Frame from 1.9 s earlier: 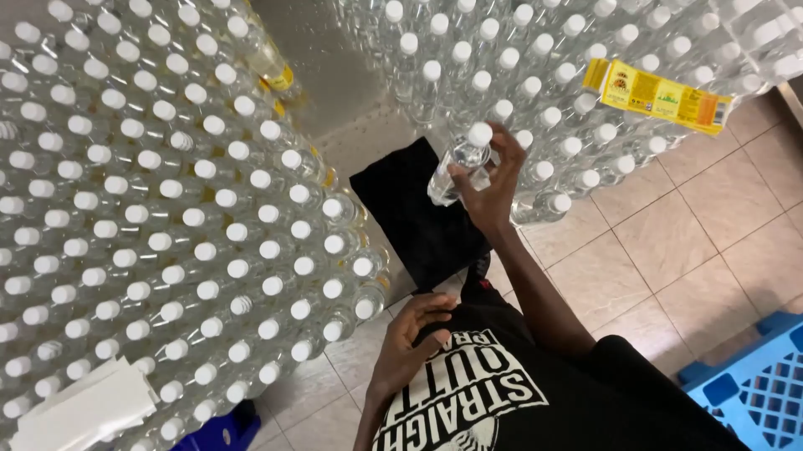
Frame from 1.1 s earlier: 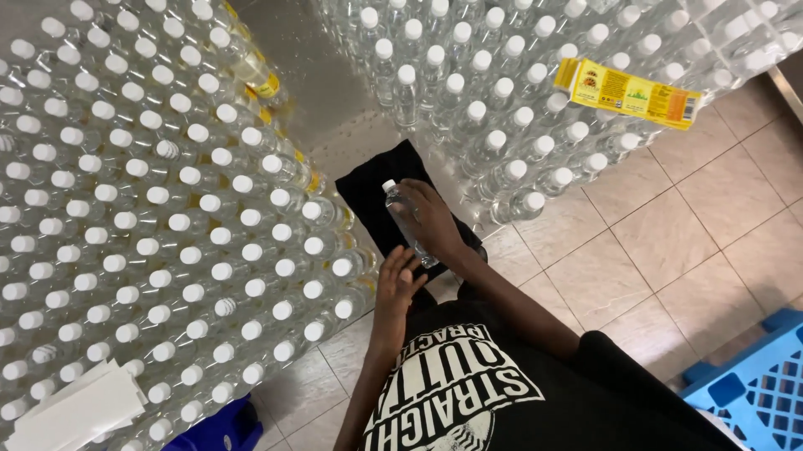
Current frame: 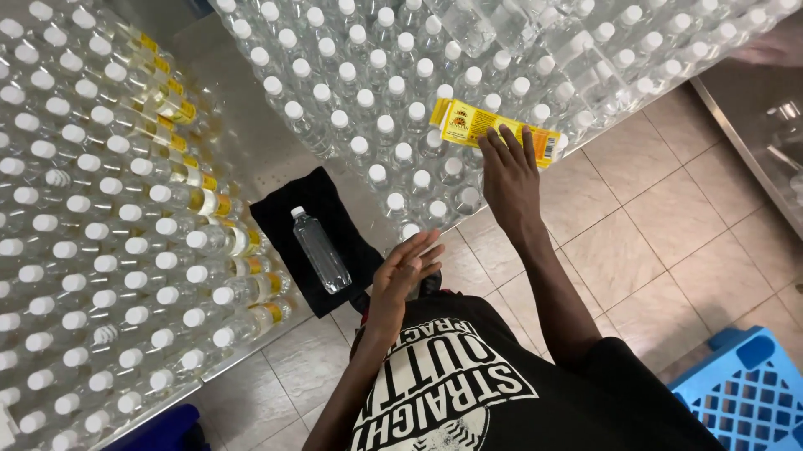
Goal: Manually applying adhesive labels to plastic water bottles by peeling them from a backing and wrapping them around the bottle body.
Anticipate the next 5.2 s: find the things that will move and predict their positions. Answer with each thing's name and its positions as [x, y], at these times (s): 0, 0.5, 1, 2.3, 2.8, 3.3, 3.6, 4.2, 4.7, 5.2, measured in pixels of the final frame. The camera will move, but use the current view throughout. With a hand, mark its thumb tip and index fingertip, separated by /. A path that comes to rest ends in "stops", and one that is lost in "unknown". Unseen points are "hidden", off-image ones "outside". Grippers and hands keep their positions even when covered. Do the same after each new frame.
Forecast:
yellow adhesive label: [499, 132] [499, 133] [390, 253] [302, 302] [317, 273] [349, 266] [364, 244] [330, 263] [324, 235] [317, 227]
white label backing strip: hidden hidden [386, 249] [310, 292] [321, 266] [352, 262] [367, 241] [331, 268] [282, 247] [74, 335]
left hand: [419, 262]/[425, 230] [420, 261]/[425, 244] [364, 248]/[355, 227] [303, 298]/[304, 283] [284, 265]/[278, 250] [351, 261]/[329, 234] [301, 263]/[323, 243] [311, 264]/[334, 237] [246, 251]/[266, 230] outside/[8, 359]
right hand: [485, 156]/[479, 139] [494, 152]/[486, 150] [411, 247]/[406, 238] [305, 298]/[313, 287] [359, 264]/[359, 265] [367, 258]/[364, 254] [382, 240]/[377, 235] [335, 263]/[326, 256] [352, 237]/[343, 230] [341, 225]/[339, 226]

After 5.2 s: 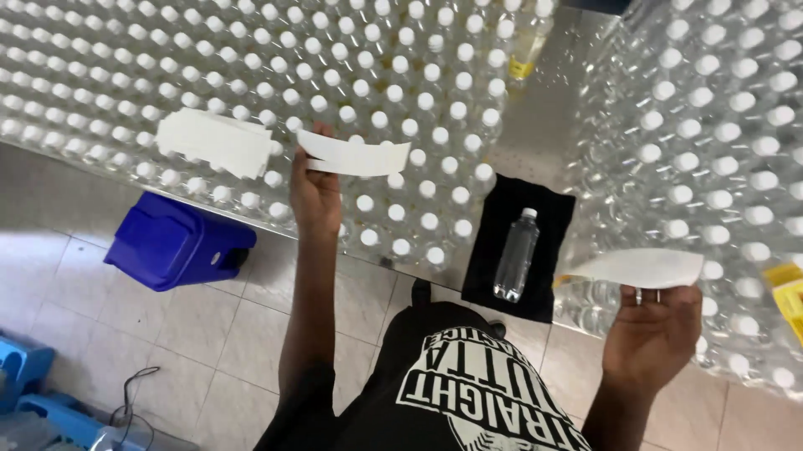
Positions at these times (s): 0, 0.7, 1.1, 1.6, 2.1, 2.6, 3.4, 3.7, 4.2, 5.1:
clear plastic water bottle: [516, 257] [516, 257] [516, 257] [516, 257] [516, 257] [516, 257] [516, 257] [516, 257] [516, 257] [556, 243]
yellow adhesive label: [634, 268] [600, 256] [596, 244] [592, 254] [553, 254] [513, 267] [510, 271] [509, 272] [507, 271] [567, 282]
white label backing strip: [355, 155] [224, 138] stops
left hand: [299, 149]/[309, 131] [173, 113]/[159, 127] [513, 259]/[520, 231] [560, 267]/[555, 241] [542, 247]/[533, 238] [509, 258]/[493, 253] [502, 263]/[489, 261] [501, 264]/[488, 262] [502, 266]/[486, 263] [523, 246]/[511, 227]
right hand: [681, 295]/[673, 292] [637, 283]/[634, 272] [615, 270]/[606, 257] [579, 280]/[590, 254] [578, 279]/[559, 270] [531, 274]/[536, 272] [527, 276]/[528, 275] [525, 277]/[528, 276] [523, 276]/[528, 273] [558, 291]/[583, 259]

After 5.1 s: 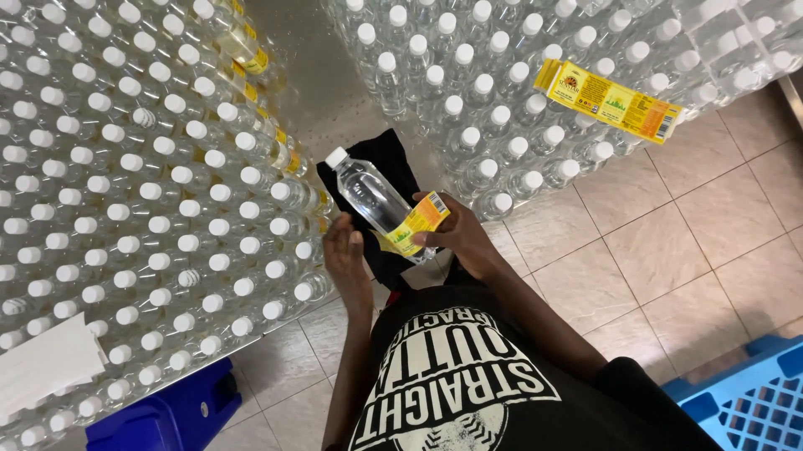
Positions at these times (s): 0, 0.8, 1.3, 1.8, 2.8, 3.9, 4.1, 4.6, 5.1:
clear plastic water bottle: [380, 205] [366, 227] [373, 238] [420, 232] [457, 287] [253, 63] stops
yellow adhesive label: [414, 227] [408, 220] [415, 249] [418, 249] [425, 248] [270, 88] [271, 86] [265, 84] [265, 84]
left hand: [357, 231]/[344, 219] [368, 213]/[342, 201] [391, 226]/[357, 202] [461, 249]/[413, 190] [440, 249]/[416, 228] [304, 309]/[294, 275] [308, 302]/[304, 270] [340, 293]/[344, 262] [315, 307]/[322, 282]
right hand: [410, 244]/[414, 196] [389, 266]/[401, 211] [415, 256]/[411, 216] [422, 259]/[432, 203] [443, 310]/[450, 271] [246, 80]/[254, 41] [255, 85]/[258, 41] [372, 92]/[384, 48] [280, 102]/[282, 70]

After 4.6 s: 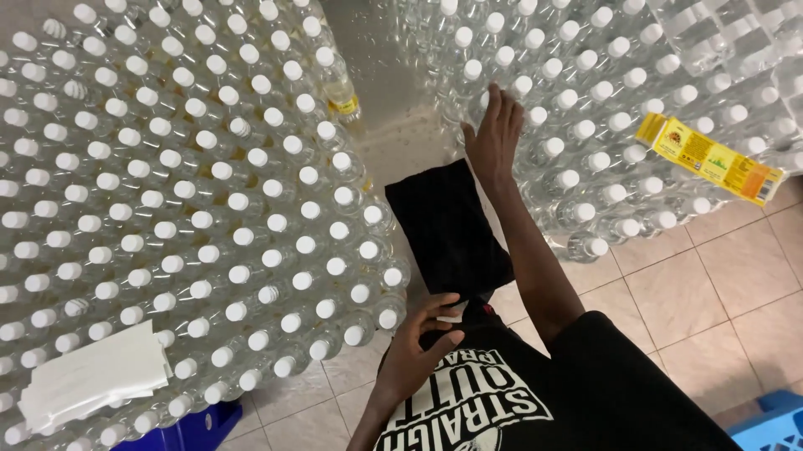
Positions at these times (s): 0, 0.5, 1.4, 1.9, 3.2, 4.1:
clear plastic water bottle: [483, 119] [483, 119] [492, 117] [503, 168] [528, 249] [528, 249]
left hand: [460, 331]/[455, 297] [430, 343]/[432, 316] [436, 338]/[439, 314] [478, 344]/[479, 320] [505, 324]/[530, 295] [573, 307]/[577, 291]
right hand: [464, 123]/[491, 85] [365, 124]/[372, 93] [465, 120]/[502, 79] [476, 177]/[516, 144] [673, 177]/[663, 147] [678, 178]/[696, 168]

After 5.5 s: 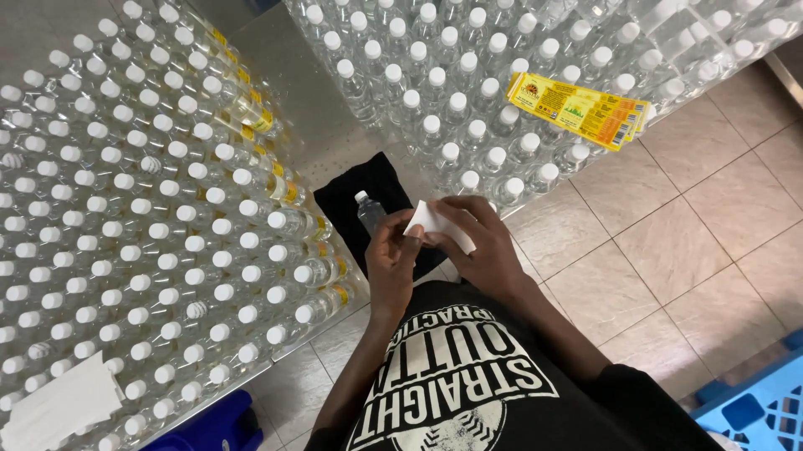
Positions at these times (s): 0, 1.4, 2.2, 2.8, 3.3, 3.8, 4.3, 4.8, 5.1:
yellow adhesive label: [439, 225] [417, 244] [427, 233] [401, 249] [398, 216] [424, 181] [380, 202] [404, 198] [384, 211]
white label backing strip: [435, 224] [415, 245] [427, 233] [391, 242] [295, 260] [207, 340] [101, 386] [71, 399] [71, 399]
left hand: [420, 231]/[415, 214] [413, 233]/[393, 204] [433, 251]/[418, 204] [362, 236]/[391, 218] [225, 285]/[229, 259] [137, 383]/[134, 363] [21, 442]/[23, 414] [53, 352]/[54, 339] [344, 271]/[327, 237]
right hand: [428, 232]/[433, 203] [446, 229]/[442, 216] [432, 232]/[429, 225] [418, 241]/[413, 236] [461, 200]/[453, 200] [455, 179]/[446, 179] [408, 201]/[416, 217] [437, 196]/[427, 188] [419, 209]/[405, 203]

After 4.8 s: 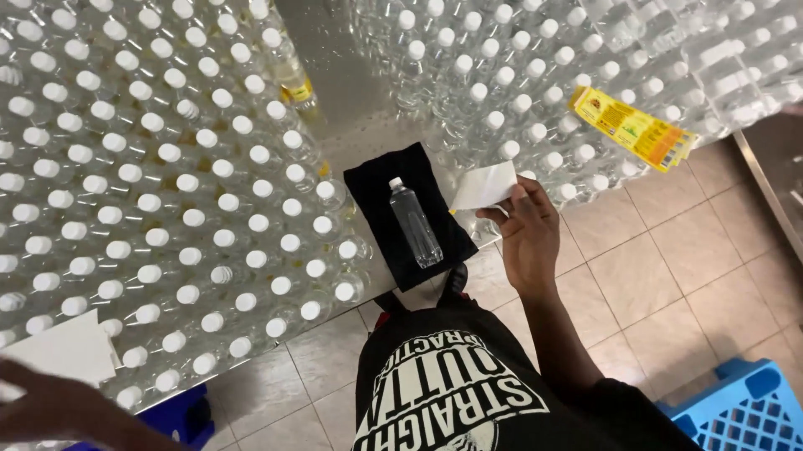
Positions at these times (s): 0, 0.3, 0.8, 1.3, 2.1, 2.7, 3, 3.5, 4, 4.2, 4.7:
yellow adhesive label: [483, 188] [469, 196] [458, 199] [453, 200] [466, 204] [449, 229] [448, 232] [446, 232] [444, 235] [434, 239] [425, 244]
left hand: [72, 301]/[74, 286] [424, 251]/[411, 213] [447, 225]/[437, 203] [443, 219]/[434, 206] [455, 221]/[445, 208] [432, 237]/[424, 231] [431, 244]/[413, 233] [428, 243]/[414, 233] [429, 240]/[412, 233] [424, 240]/[408, 241] [420, 247]/[409, 253]
right hand: [520, 190]/[509, 180] [507, 200]/[490, 191] [488, 231]/[471, 206] [476, 276]/[462, 277] [507, 217]/[496, 205] [485, 227]/[480, 223] [482, 225]/[477, 223] [477, 227]/[475, 224] [470, 225]/[471, 222] [455, 229]/[457, 225] [441, 239]/[443, 233]

